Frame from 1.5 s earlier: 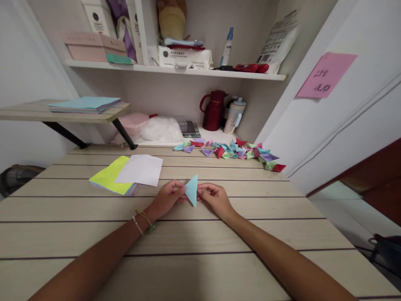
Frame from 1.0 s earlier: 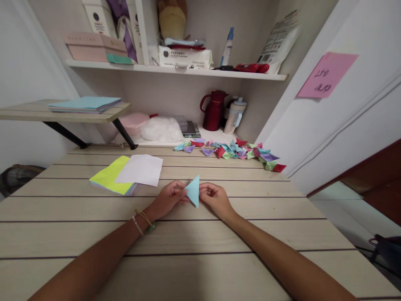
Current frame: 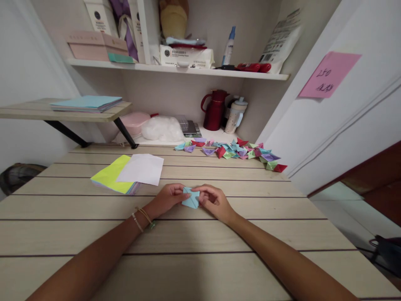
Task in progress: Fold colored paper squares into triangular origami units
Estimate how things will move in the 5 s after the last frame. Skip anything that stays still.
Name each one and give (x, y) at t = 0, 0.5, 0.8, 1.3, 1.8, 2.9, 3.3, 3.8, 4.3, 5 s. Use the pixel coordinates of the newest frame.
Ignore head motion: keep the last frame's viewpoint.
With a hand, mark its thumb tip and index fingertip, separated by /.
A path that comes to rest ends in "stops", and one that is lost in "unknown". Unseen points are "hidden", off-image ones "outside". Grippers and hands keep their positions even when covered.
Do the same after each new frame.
light blue origami paper: (191, 198) (190, 199) (192, 190) (195, 194) (195, 203) (194, 187) (193, 192) (193, 191) (195, 187) (191, 200)
left hand: (191, 196)/(190, 197) (190, 194)/(190, 191) (188, 195)/(184, 187) (190, 195)/(188, 192) (192, 198)/(193, 195) (192, 199)/(189, 197) (191, 196)/(190, 197) (188, 190)/(186, 202) (190, 195)/(192, 192) (192, 196)/(190, 194)
right hand: (199, 199)/(193, 192) (197, 204)/(193, 196) (198, 199)/(197, 189) (201, 191)/(200, 190) (197, 195)/(194, 195) (198, 192)/(198, 192) (197, 195)/(196, 195) (197, 195)/(198, 193) (202, 190)/(200, 191) (197, 195)/(194, 192)

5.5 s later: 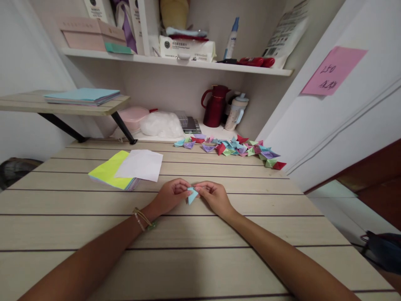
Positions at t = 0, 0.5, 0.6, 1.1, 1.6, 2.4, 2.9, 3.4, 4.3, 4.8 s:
light blue origami paper: (192, 196) (191, 187) (191, 187) (194, 186) (192, 187) (194, 195) (192, 191) stops
left hand: (192, 193)/(190, 189) (189, 188)/(186, 185) (189, 188)/(185, 185) (193, 195)/(189, 191) (191, 192)/(189, 190) (194, 199)/(194, 196) (193, 198)/(191, 192) (194, 200)/(191, 198) (192, 199)/(190, 192) (193, 200)/(192, 190)
right hand: (197, 189)/(194, 186) (197, 190)/(194, 185) (196, 190)/(194, 185) (198, 188)/(196, 188) (198, 188)/(195, 189) (199, 196)/(193, 194) (199, 195)/(191, 187) (193, 197)/(191, 190) stops

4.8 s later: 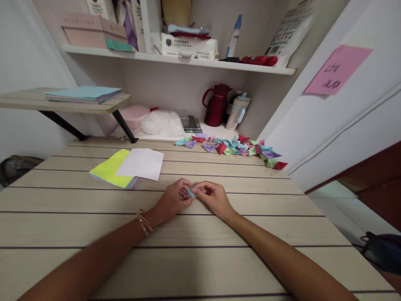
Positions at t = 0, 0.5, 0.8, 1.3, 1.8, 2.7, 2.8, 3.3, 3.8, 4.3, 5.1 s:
light blue origami paper: (191, 192) (192, 187) (192, 194) (192, 193) (192, 183) (193, 185) (193, 185) (192, 183) (194, 185) stops
left hand: (193, 199)/(193, 189) (194, 197)/(190, 192) (192, 191)/(192, 191) (190, 189)/(191, 190) (184, 180)/(183, 181) (186, 184)/(190, 182) (186, 184)/(190, 181) (187, 186)/(189, 181) (190, 189)/(191, 184) (191, 190)/(192, 186) (194, 194)/(194, 182)
right hand: (194, 194)/(194, 190) (197, 190)/(195, 184) (195, 193)/(192, 188) (196, 190)/(193, 187) (203, 183)/(201, 182) (201, 187)/(201, 182) (202, 187)/(201, 183) (200, 188)/(199, 183) (199, 191)/(195, 183) (198, 192)/(195, 185) (198, 190)/(198, 186)

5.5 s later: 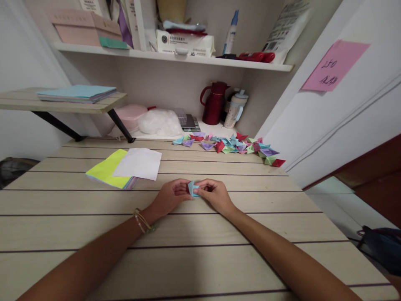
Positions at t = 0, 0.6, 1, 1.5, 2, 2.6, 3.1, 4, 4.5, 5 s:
left hand: (193, 200)/(192, 186) (191, 193)/(188, 186) (191, 192)/(188, 189) (191, 191)/(189, 187) (192, 198)/(191, 182) (194, 198)/(193, 177) (191, 192)/(196, 189) (189, 192)/(191, 193) (189, 190)/(191, 188) (188, 192)/(190, 189)
right hand: (195, 192)/(194, 187) (194, 194)/(195, 178) (195, 196)/(196, 176) (196, 194)/(198, 179) (199, 191)/(198, 183) (197, 192)/(193, 183) (196, 187)/(196, 185) (194, 191)/(199, 186) (195, 187)/(197, 179) (191, 190)/(192, 182)

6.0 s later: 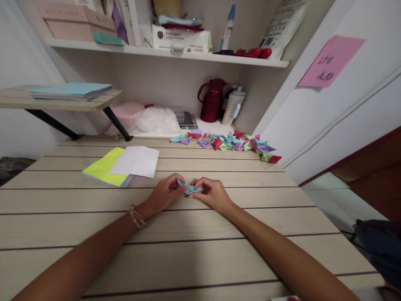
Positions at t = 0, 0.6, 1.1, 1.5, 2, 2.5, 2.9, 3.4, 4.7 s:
light blue origami paper: (189, 188) (189, 186) (188, 183) (187, 185) (187, 186) (188, 186) (191, 178) (183, 194) (168, 211)
left hand: (186, 189)/(185, 185) (186, 194)/(180, 189) (186, 191)/(183, 188) (185, 191)/(185, 190) (187, 191)/(185, 189) (186, 190)/(178, 179) (180, 180)/(178, 174) (182, 183)/(182, 178) (178, 176)/(177, 172)
right hand: (193, 197)/(196, 190) (193, 193)/(196, 188) (194, 191)/(195, 182) (193, 193)/(187, 187) (191, 193)/(188, 191) (190, 192)/(190, 181) (195, 188)/(197, 177) (191, 191)/(189, 180) (176, 204)/(178, 198)

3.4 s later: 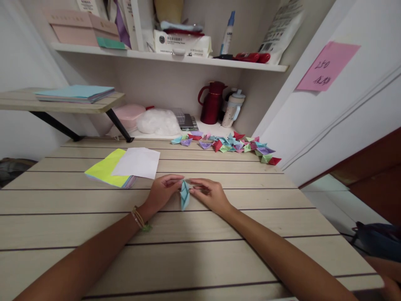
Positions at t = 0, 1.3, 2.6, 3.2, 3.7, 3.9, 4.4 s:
light blue origami paper: (184, 195) (169, 212) (189, 192) (187, 182) (189, 181) (186, 179) (208, 165)
left hand: (183, 184)/(183, 179) (179, 177)/(179, 173) (187, 187)/(192, 182) (185, 184)/(187, 177) (184, 183)/(183, 177) (182, 181)/(180, 175) (182, 182)/(180, 174)
right hand: (192, 192)/(190, 181) (178, 205)/(179, 199) (193, 184)/(197, 179) (188, 190)/(189, 185) (190, 189)/(190, 180) (193, 187)/(194, 179) (212, 171)/(214, 165)

